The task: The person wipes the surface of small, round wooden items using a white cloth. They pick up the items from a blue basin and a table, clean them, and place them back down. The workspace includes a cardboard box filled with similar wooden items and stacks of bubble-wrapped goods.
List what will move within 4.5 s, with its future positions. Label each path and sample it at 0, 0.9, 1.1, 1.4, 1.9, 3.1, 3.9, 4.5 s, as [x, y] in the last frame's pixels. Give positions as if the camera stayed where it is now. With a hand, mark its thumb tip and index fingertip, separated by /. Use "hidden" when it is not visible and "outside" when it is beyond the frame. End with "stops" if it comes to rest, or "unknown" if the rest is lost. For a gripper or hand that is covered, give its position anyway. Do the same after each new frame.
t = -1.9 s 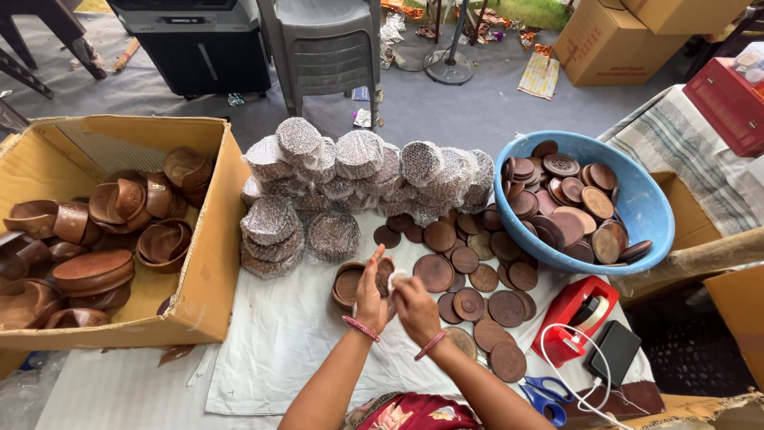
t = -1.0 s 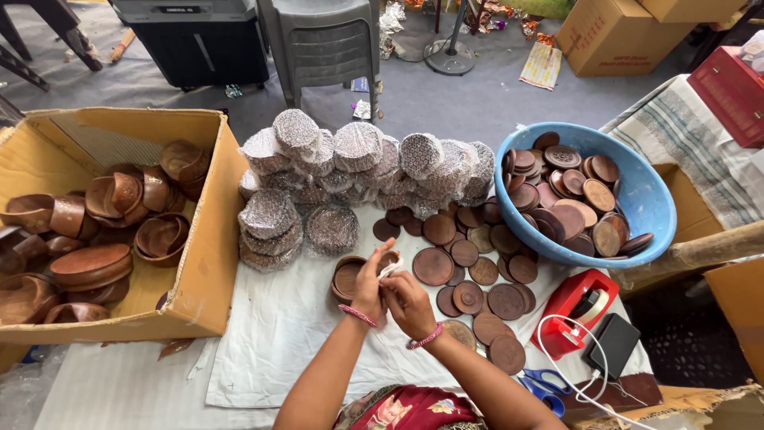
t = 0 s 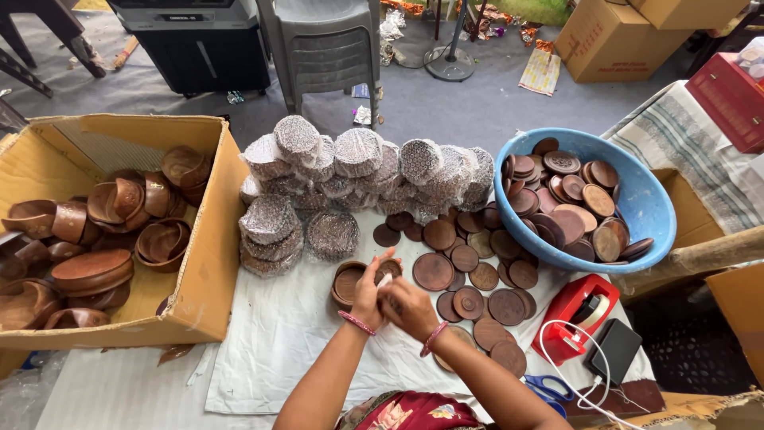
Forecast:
white cloth: [384, 281] [394, 287] [401, 275] [400, 277] [409, 290] [407, 285] [399, 278] [394, 284]
small dark carved wooden lid: [388, 272] [387, 271] [393, 277] [391, 280] [400, 283] [400, 282] [397, 277] [393, 274]
left hand: [376, 258]/[394, 250] [374, 259]/[388, 245] [384, 262]/[402, 250] [381, 259]/[400, 250] [389, 265]/[404, 255] [390, 269]/[405, 258] [387, 267]/[401, 253] [383, 266]/[397, 251]
right hand: [383, 302]/[382, 292] [393, 288]/[397, 282] [401, 272]/[401, 268] [398, 277]/[398, 269] [410, 266]/[411, 267] [407, 264]/[411, 261] [399, 290]/[399, 283] [392, 300]/[394, 292]

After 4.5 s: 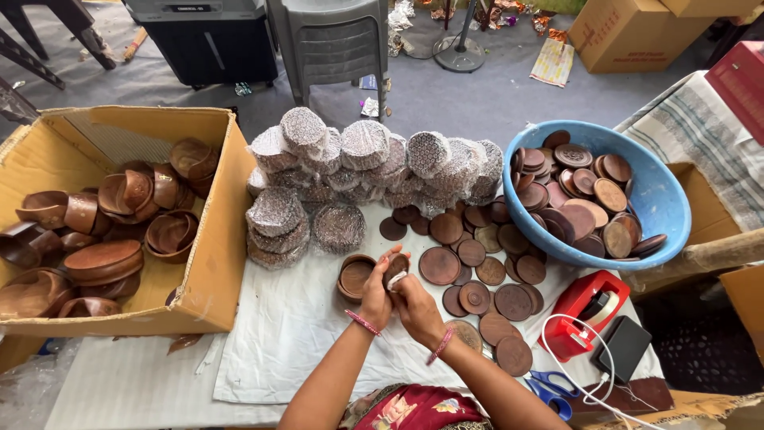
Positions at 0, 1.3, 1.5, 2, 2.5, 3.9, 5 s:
white cloth: [396, 279] [393, 275] [402, 300] [406, 285] [387, 280] [407, 266] [559, 254]
small dark carved wooden lid: [395, 269] [393, 270] [395, 273] [389, 275] [387, 265] [386, 282] [357, 276]
left hand: [385, 262]/[399, 247] [383, 260]/[398, 251] [387, 263]/[398, 249] [377, 262]/[394, 251] [373, 256]/[387, 245] [382, 267]/[385, 246] [373, 293]/[339, 250]
right hand: [394, 295]/[396, 287] [394, 294]/[392, 288] [407, 274]/[409, 272] [408, 270]/[409, 264] [386, 296]/[384, 284] [421, 275]/[416, 259] [565, 262]/[554, 244]

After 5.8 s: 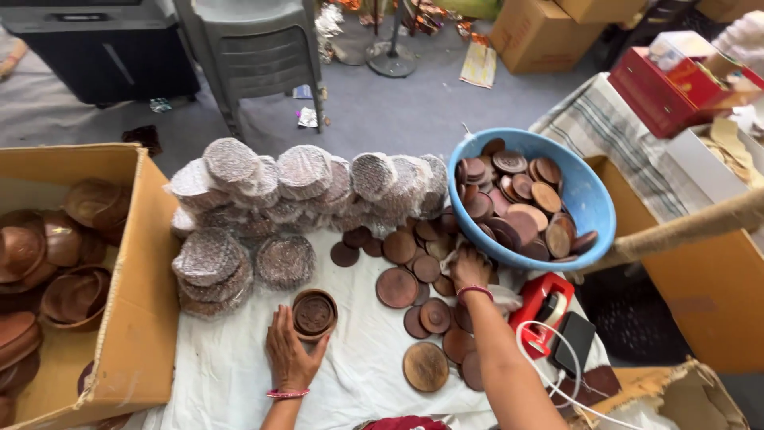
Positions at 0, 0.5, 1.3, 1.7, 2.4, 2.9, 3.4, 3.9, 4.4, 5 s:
white cloth: [483, 281] [378, 307] [368, 308] [375, 317] [360, 311] [332, 347] [325, 316] [330, 314] [362, 334] [340, 301]
light brown round wooden lid: hidden [359, 329] [345, 333] [356, 339] [351, 348] [324, 335] [331, 331] [338, 328] [346, 325] hidden
left hand: [327, 335]/[286, 306] [343, 315]/[364, 313] [335, 315]/[354, 310] [348, 319]/[365, 311] [333, 327]/[356, 314] [313, 324]/[314, 319] [299, 317]/[337, 305] [306, 311]/[327, 297] [343, 316]/[349, 304] [315, 305]/[343, 293]
right hand: [457, 261]/[461, 246] [381, 350]/[370, 336] [345, 368]/[343, 323] [354, 357]/[361, 312] [348, 342]/[349, 309] [330, 336]/[338, 321] [317, 348]/[312, 319] [330, 333]/[331, 306] [379, 284]/[362, 289] [333, 332]/[338, 298]

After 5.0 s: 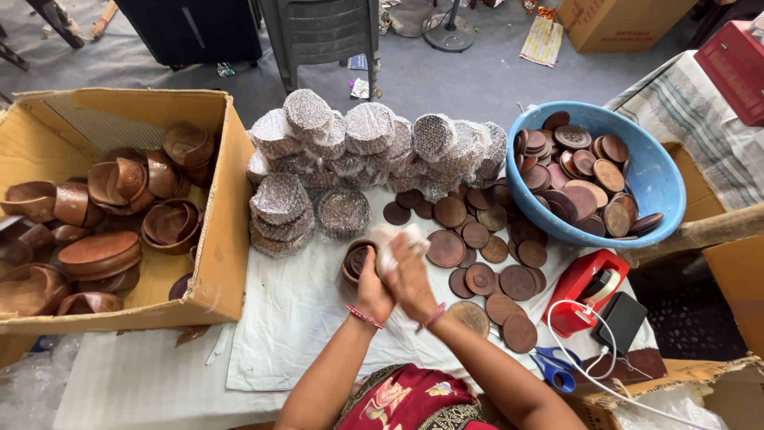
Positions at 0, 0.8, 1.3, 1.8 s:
white cloth: [396, 245] [393, 255] [424, 252] [460, 241]
light brown round wooden lid: hidden hidden [405, 279] [362, 259]
left hand: [371, 249]/[396, 241] [368, 247]/[399, 244] [399, 262]/[410, 257] [374, 265]/[356, 237]
right hand: [389, 271]/[394, 242] [403, 268]/[400, 257] [422, 243]/[415, 242] [445, 272]/[462, 241]

